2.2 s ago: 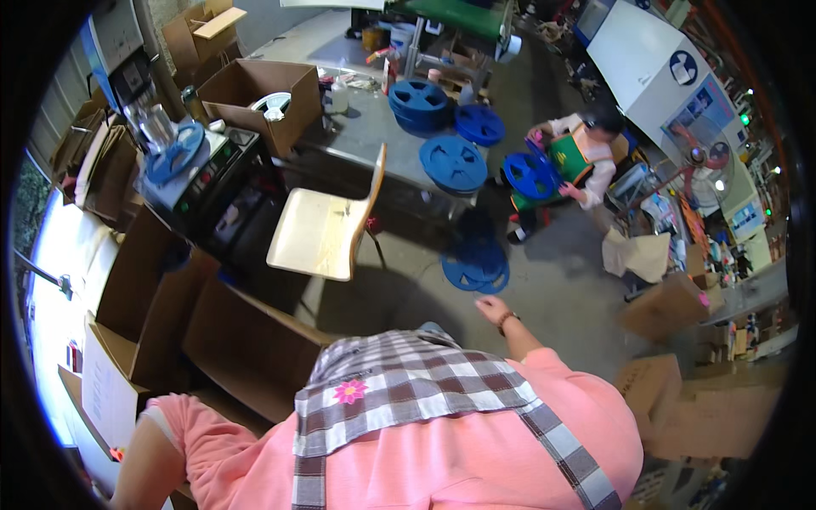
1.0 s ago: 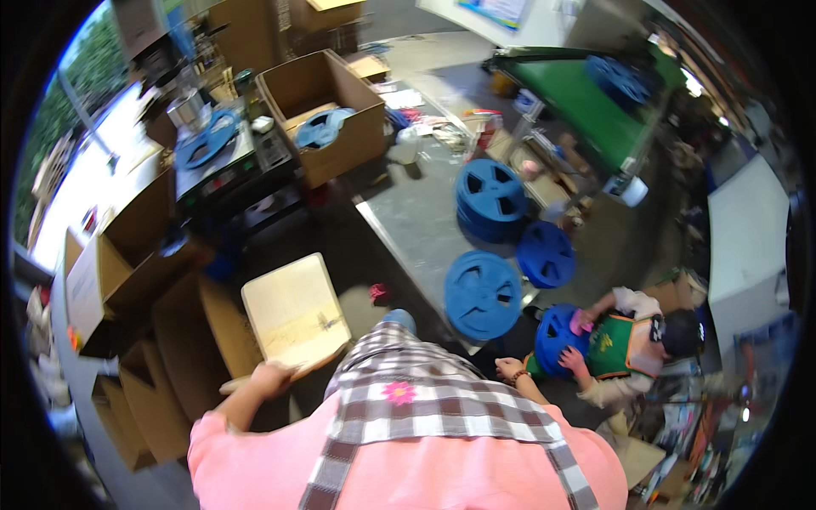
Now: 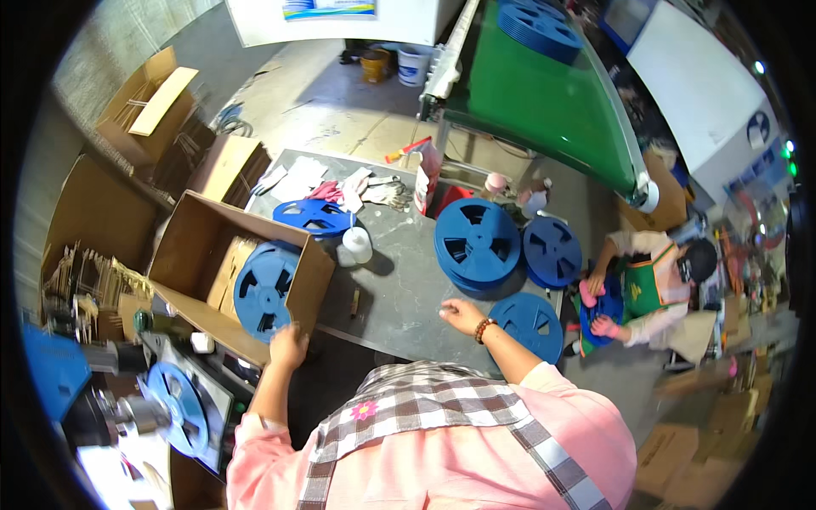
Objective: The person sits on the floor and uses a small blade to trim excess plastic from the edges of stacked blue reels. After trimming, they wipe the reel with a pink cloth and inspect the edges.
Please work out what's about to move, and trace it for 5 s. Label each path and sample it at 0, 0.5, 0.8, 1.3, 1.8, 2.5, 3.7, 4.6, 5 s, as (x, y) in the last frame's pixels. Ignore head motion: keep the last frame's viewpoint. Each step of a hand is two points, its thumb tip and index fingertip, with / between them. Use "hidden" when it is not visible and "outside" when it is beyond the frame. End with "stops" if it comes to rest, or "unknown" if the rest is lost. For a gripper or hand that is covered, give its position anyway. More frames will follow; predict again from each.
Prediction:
stack of blue plastic reels: (539, 29) (539, 29) (539, 29) (544, 24) (546, 30) (579, 80) (349, 383) (365, 417) (292, 416)
left hand: (309, 340)/(301, 329) (485, 145)/(488, 134) (513, 119)/(507, 87) (514, 128)/(493, 100) (510, 129)/(490, 101) (483, 229)/(465, 218) (343, 435)/(339, 405) (370, 474)/(368, 463) (312, 444)/(316, 444)
right hand: (440, 315)/(443, 306) (537, 248)/(539, 240) (556, 82)/(555, 77) (517, 29)/(533, 13) (512, 44)/(522, 43) (621, 105)/(611, 115) (366, 371)/(355, 377) (383, 398)/(364, 392) (355, 319)/(356, 323)

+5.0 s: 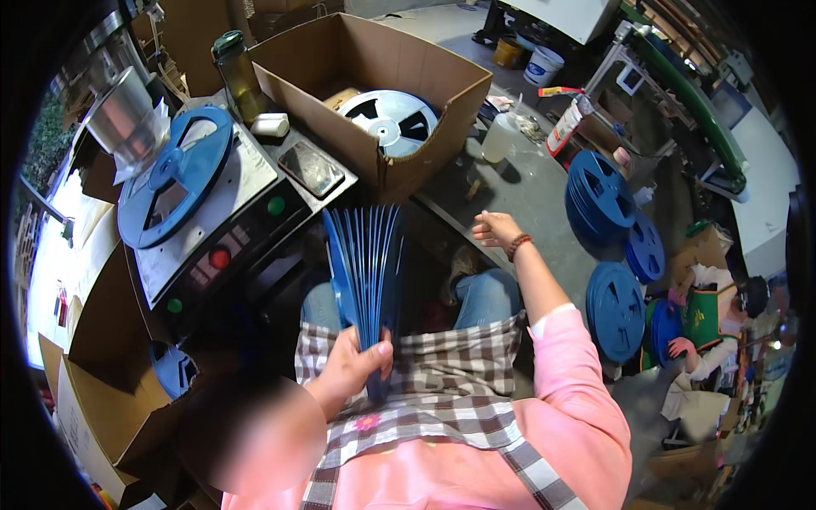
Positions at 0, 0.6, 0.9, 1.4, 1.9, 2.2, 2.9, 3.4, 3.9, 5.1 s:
stack of blue plastic reels: (365, 280) (384, 271) (417, 298) (413, 333) (409, 353) (408, 344) (409, 350) (380, 365) (375, 373) (392, 374)
small trimming knife: (476, 189) (473, 201) (507, 229) (542, 294) (492, 387) (516, 450) (496, 498) (504, 500) (522, 470) (470, 387)
left hand: (389, 346)/(385, 354) (413, 348)/(406, 352) (459, 370)/(445, 375) (456, 417)/(444, 417) (445, 442)/(451, 411) (443, 432)/(447, 398) (442, 431)/(446, 397) (395, 447)/(405, 407) (385, 433)/(394, 392) (384, 410)/(434, 359)
right hand: (483, 214)/(476, 223) (476, 211)/(476, 206) (510, 242)/(509, 232) (542, 301)/(532, 297) (498, 395)/(486, 374) (536, 454)/(524, 464) (541, 489)/outside (549, 500)/outside (553, 451)/(529, 490) (478, 393)/(471, 374)

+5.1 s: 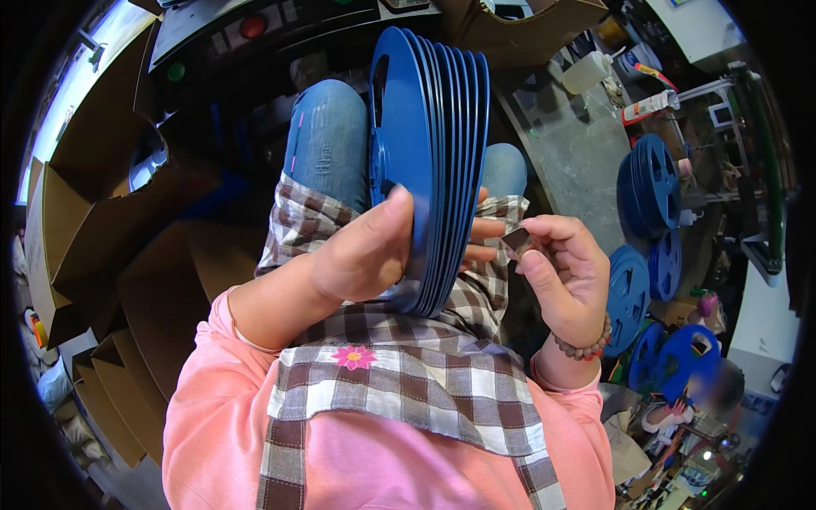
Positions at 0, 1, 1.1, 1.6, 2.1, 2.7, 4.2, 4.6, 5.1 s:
stack of blue plastic reels: (428, 166) (451, 163) (454, 165) (453, 164) (451, 164) (448, 165) stops
small trimming knife: (520, 244) (543, 243) (543, 243) (530, 272) (528, 246) (526, 263) (488, 281) (513, 240) (502, 245)
left hand: (406, 191)/(481, 190) (466, 315)/(498, 217) (466, 318)/(501, 220) (465, 324)/(495, 227) (469, 323)/(497, 229) (461, 321)/(495, 233) (461, 315)/(501, 245) (465, 300)/(501, 243) (464, 298)/(502, 248)
right hand: (525, 259)/(524, 227) (543, 248)/(547, 223) (547, 249)/(548, 220) (535, 279)/(539, 257) (539, 253)/(542, 231) (532, 266)/(537, 248) (507, 282)/(504, 269) (524, 243)/(525, 222) (512, 250)/(513, 227)

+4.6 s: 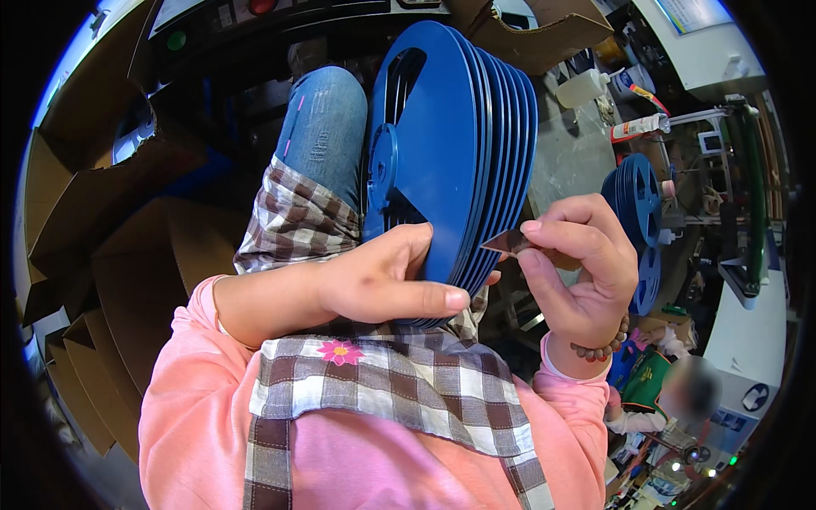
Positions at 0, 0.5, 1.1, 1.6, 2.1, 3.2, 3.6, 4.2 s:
small trimming knife: (515, 244) (504, 247) (495, 257) (475, 271) (478, 251) (475, 273) (474, 280) (509, 225)
left hand: (462, 300)/(497, 246) (460, 298)/(498, 251) (457, 316)/(493, 258) (451, 310)/(492, 251) (446, 305)/(487, 251) (444, 314)/(495, 242) stops
right hand: (525, 248)/(530, 227) (512, 254)/(518, 230) (506, 261)/(511, 242) (495, 272)/(491, 256) (491, 253)/(495, 236) unknown

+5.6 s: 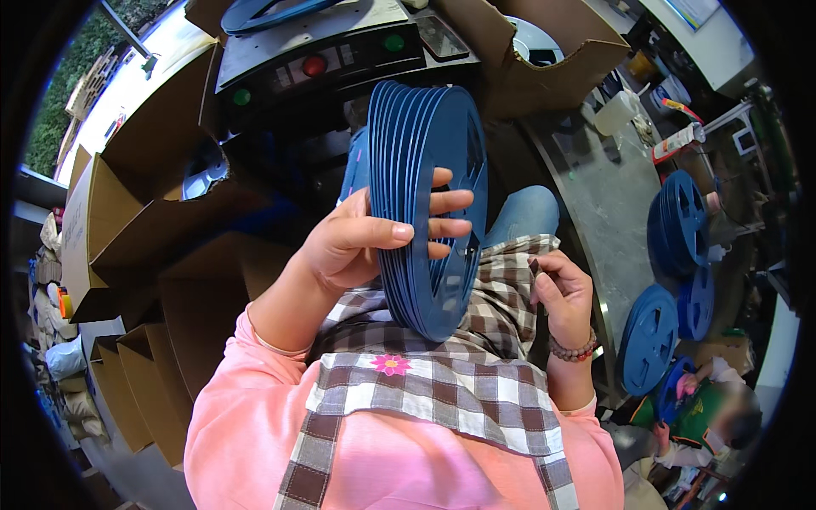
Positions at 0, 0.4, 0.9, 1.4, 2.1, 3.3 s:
stack of blue plastic reels: (427, 208) (416, 211) (414, 213) (403, 207) (397, 179) (491, 200)
left hand: (406, 220)/(443, 174) (290, 160)/(411, 185) (316, 166)/(354, 194) (322, 122)/(359, 145) (341, 70)/(368, 85) (452, 271)/(450, 250)
right hand: (536, 279)/(531, 263) (525, 283)/(523, 263) (477, 277)/(475, 274) (446, 342)/(445, 293) (418, 307)/(415, 279) (496, 242)/(476, 223)

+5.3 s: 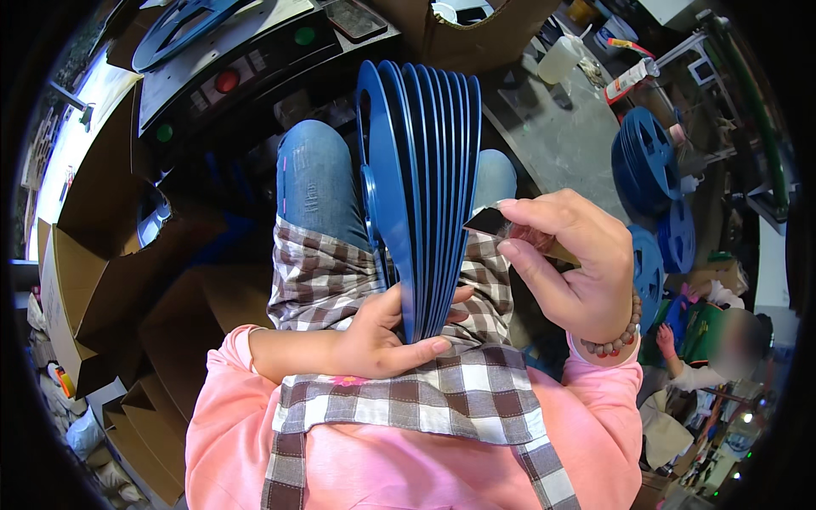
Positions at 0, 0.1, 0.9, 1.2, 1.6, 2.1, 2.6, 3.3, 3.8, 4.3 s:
small trimming knife: (507, 228) (508, 228) (504, 260) (501, 241) (499, 233) (489, 280) (484, 277) (478, 269) (490, 237) (486, 242)
left hand: (434, 342)/(453, 279) (434, 342)/(453, 280) (437, 345)/(449, 275) (432, 343)/(443, 265) unknown
right hand: (511, 245)/(512, 209) (511, 244)/(512, 208) (510, 270)/(510, 241) (507, 252)/(506, 221) (506, 246)/(504, 214) (502, 284)/(499, 262) (503, 284)/(494, 259) (494, 276)/(488, 253) (495, 246)/(494, 217) (496, 250)/(491, 223)

